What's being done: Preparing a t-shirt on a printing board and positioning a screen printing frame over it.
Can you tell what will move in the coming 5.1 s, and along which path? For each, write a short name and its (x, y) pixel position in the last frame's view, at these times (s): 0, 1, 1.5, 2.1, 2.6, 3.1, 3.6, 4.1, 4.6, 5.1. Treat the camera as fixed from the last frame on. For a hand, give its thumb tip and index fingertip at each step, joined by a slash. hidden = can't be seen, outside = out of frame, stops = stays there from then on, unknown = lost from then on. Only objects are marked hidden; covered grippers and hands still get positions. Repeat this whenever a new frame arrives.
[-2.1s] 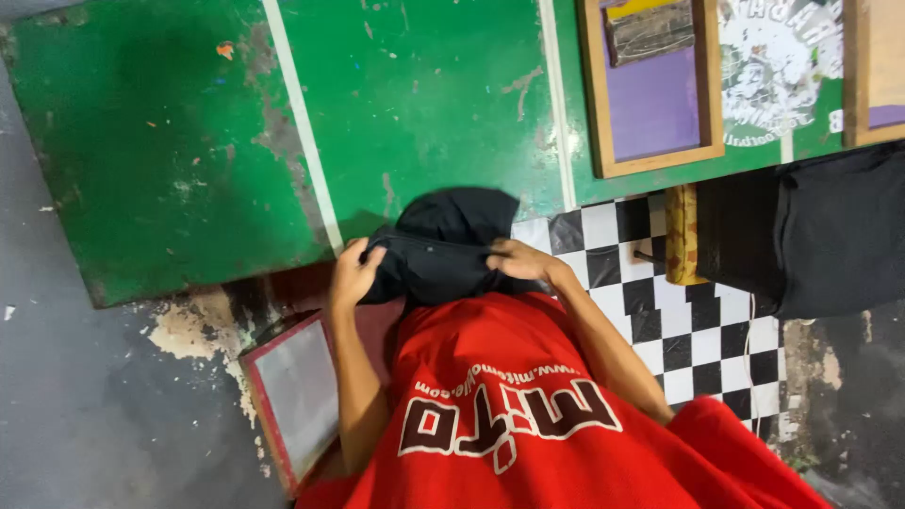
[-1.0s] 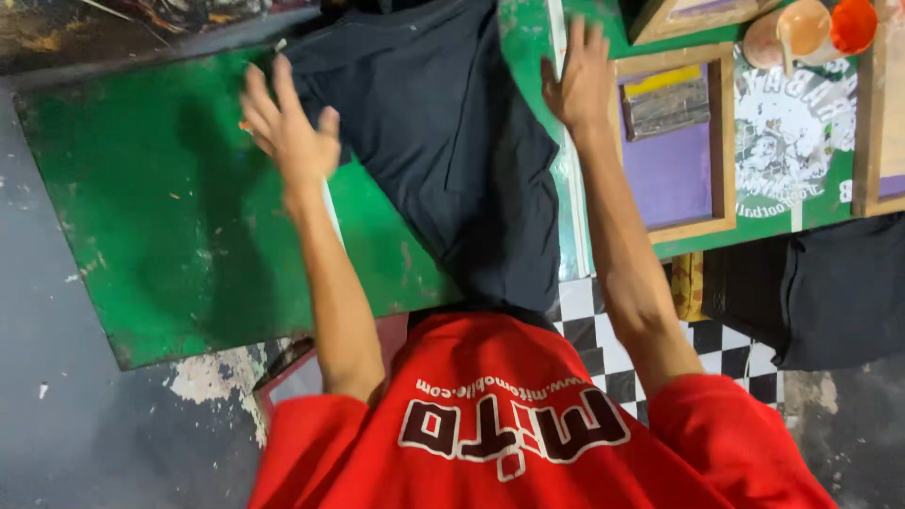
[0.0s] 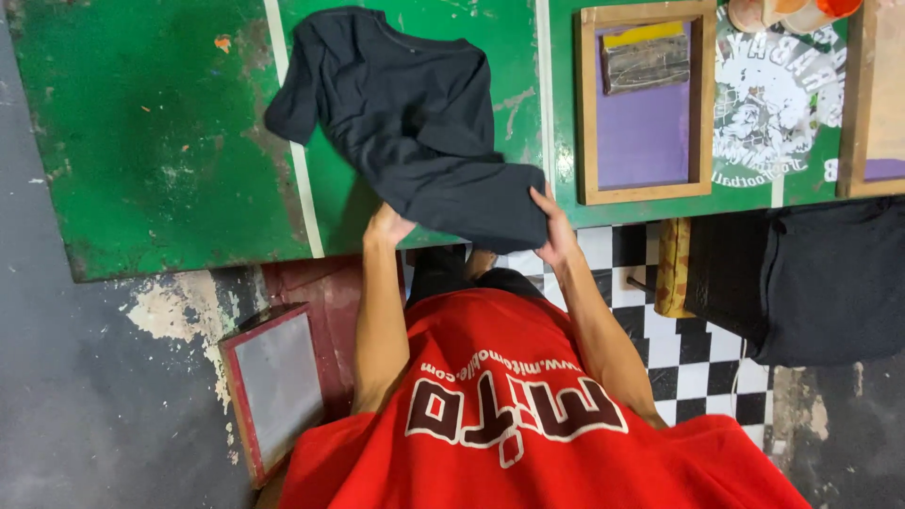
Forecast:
black t-shirt: (417, 134) (412, 160) (434, 150) (431, 133) (432, 137) (422, 135) (428, 168) (424, 166) (417, 155) (440, 145)
left hand: (416, 198)/(411, 189) (373, 157)/(367, 134) (347, 107)/(329, 99) (332, 144)/(298, 132) (347, 228)/(317, 232) (352, 228)/(323, 222) (349, 212)/(338, 212) (346, 227)/(342, 229) (331, 228)/(331, 230) (401, 118)/(386, 91)
right hand: (530, 187)/(530, 171) (466, 164)/(476, 161) (506, 97)/(519, 104) (508, 137)/(549, 104) (553, 202)/(553, 206) (528, 218)/(553, 207) (416, 133)/(426, 124) (339, 80)/(351, 71) (322, 26)/(343, 39) (455, 113)/(484, 76)

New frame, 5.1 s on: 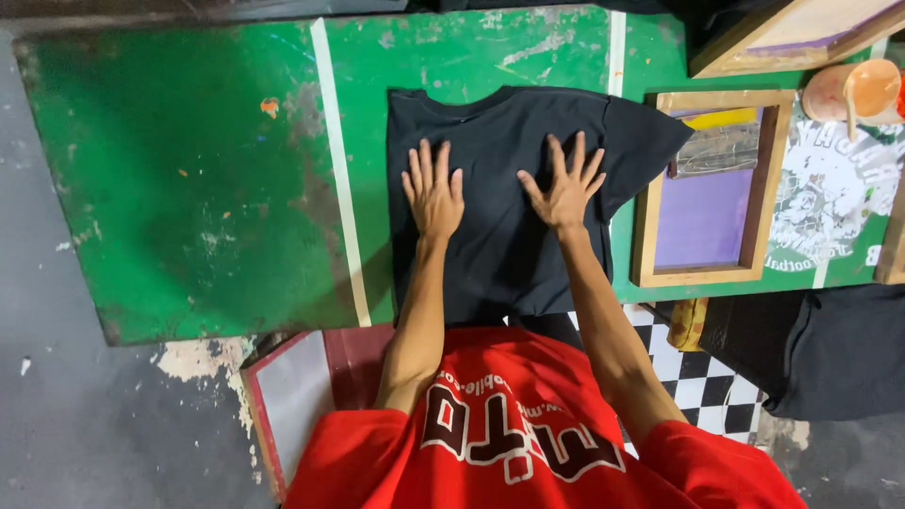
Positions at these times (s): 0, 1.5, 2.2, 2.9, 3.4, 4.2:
black t-shirt: (498, 202) (507, 163) (503, 164) (501, 175) (475, 161) (486, 189)
left hand: (458, 172)/(445, 144) (538, 37)/(529, 39) (536, 14)/(527, 20) (542, 92)/(529, 66) (384, 234)/(369, 224) (439, 108)/(424, 79)
right hand: (518, 172)/(551, 135) (562, 285)/(564, 285) (555, 271)/(558, 272) (567, 283)/(571, 281) (559, 260)/(571, 258) (520, 154)/(540, 115)

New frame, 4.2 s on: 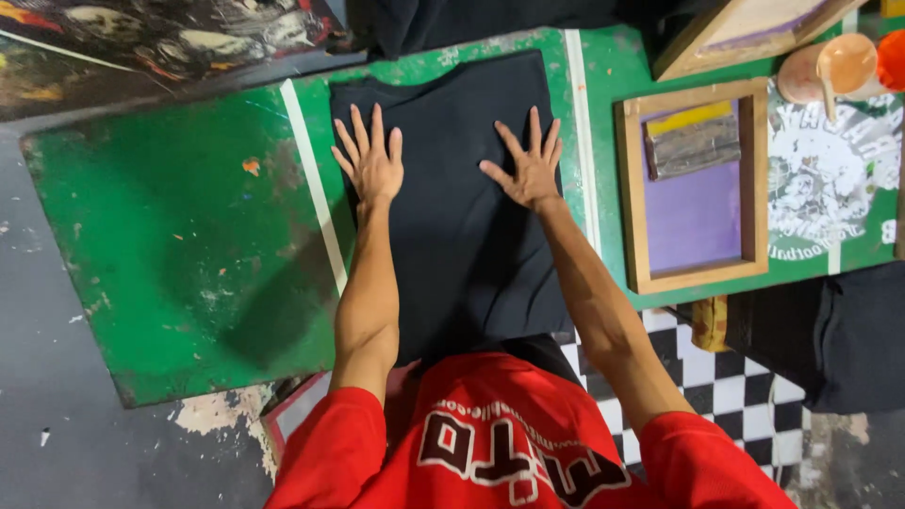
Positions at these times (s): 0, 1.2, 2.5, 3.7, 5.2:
left hand: (395, 132)/(377, 107) (373, 290)/(364, 291) (379, 303)/(366, 308) (395, 133)/(384, 108) (378, 301)/(364, 296)
right hand: (481, 167)/(496, 125) (558, 268)/(562, 258) (566, 281)/(566, 280) (490, 120)/(503, 90) (555, 283)/(573, 276)

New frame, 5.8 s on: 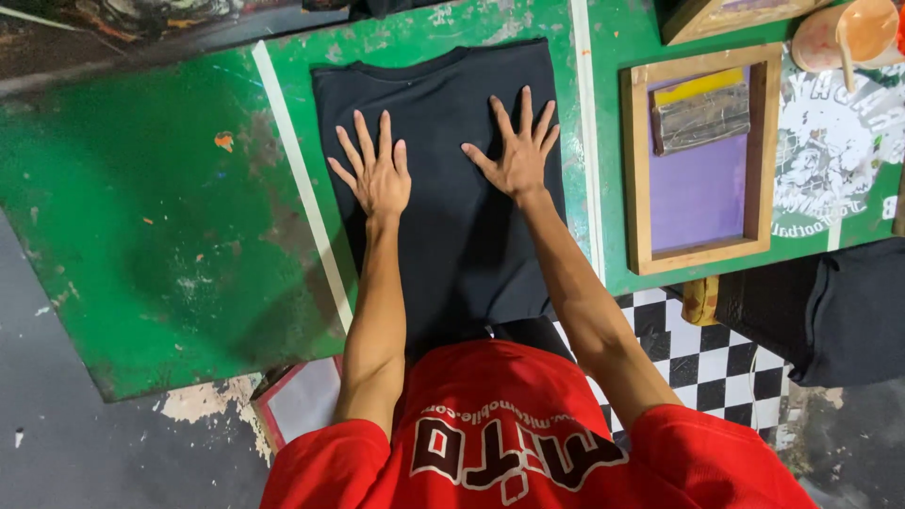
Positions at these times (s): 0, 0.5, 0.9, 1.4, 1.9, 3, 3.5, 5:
small wooden frame with purple screen: (701, 160) (701, 160) (701, 160) (701, 160) (674, 164) (553, 202) (515, 173) (504, 170)
squeegee with yellow blade: (700, 112) (700, 112) (700, 112) (700, 112) (700, 112) (700, 112) (700, 112) (526, 248)
left hand: (400, 143)/(383, 113) (427, 257)/(396, 227) (464, 253)/(445, 228) (642, 202)/(640, 192) (611, 182)/(599, 158) (492, 223)/(471, 208) (462, 197)/(445, 186) (518, 272)/(534, 233)
right hand: (463, 145)/(493, 96) (480, 255)/(503, 205) (531, 260)/(563, 222) (724, 177)/(739, 168) (711, 174)/(743, 144) (615, 213)/(622, 178) (571, 180)/(587, 159) (571, 183)/(576, 157)

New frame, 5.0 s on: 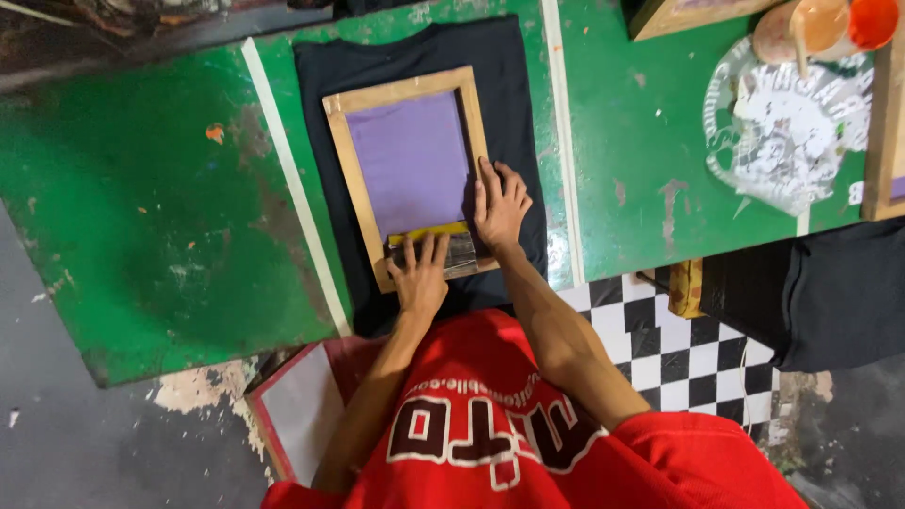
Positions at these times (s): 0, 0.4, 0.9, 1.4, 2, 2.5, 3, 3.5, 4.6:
squeegee with yellow blade: (433, 249) (406, 131) (429, 234) (408, 120) (430, 242) (410, 122) (426, 234) (409, 149) (404, 144)
left hand: (434, 272)/(446, 234) (412, 159)/(423, 111) (431, 254)/(441, 213) (410, 150)/(422, 104) (441, 274)/(444, 231) (415, 153)/(423, 104) (430, 253)/(437, 212) (411, 177)/(422, 133) (438, 246)/(426, 209)

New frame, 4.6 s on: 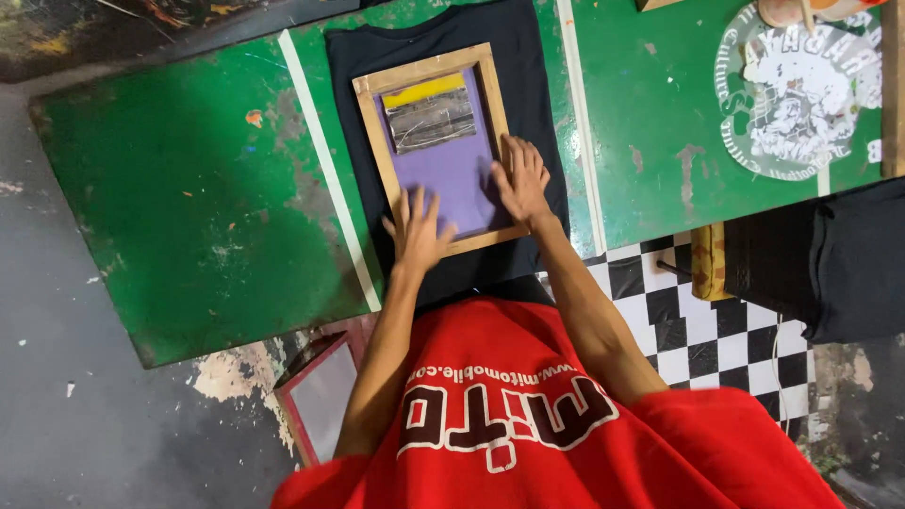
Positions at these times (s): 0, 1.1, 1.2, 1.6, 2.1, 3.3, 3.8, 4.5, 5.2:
small wooden frame with purple screen: (440, 150) (428, 167) (428, 167) (428, 166) (435, 170) stops
squeegee with yellow blade: (428, 113) (428, 113) (428, 113) (428, 113) (428, 113) (454, 238) (432, 122) (426, 122) (434, 182)
left hand: (450, 229)/(438, 194) (417, 258)/(414, 233) (419, 257)/(416, 232) (427, 266)/(425, 247) (437, 230)/(433, 205) (461, 264)/(465, 222) (436, 154)/(448, 109) (431, 155)/(440, 107) (441, 213)/(451, 166)
right hand: (493, 163)/(504, 135) (497, 240)/(500, 212) (498, 241)/(501, 212) (498, 255)/(500, 229) (494, 216)/(512, 178) (498, 186)/(502, 161) stops

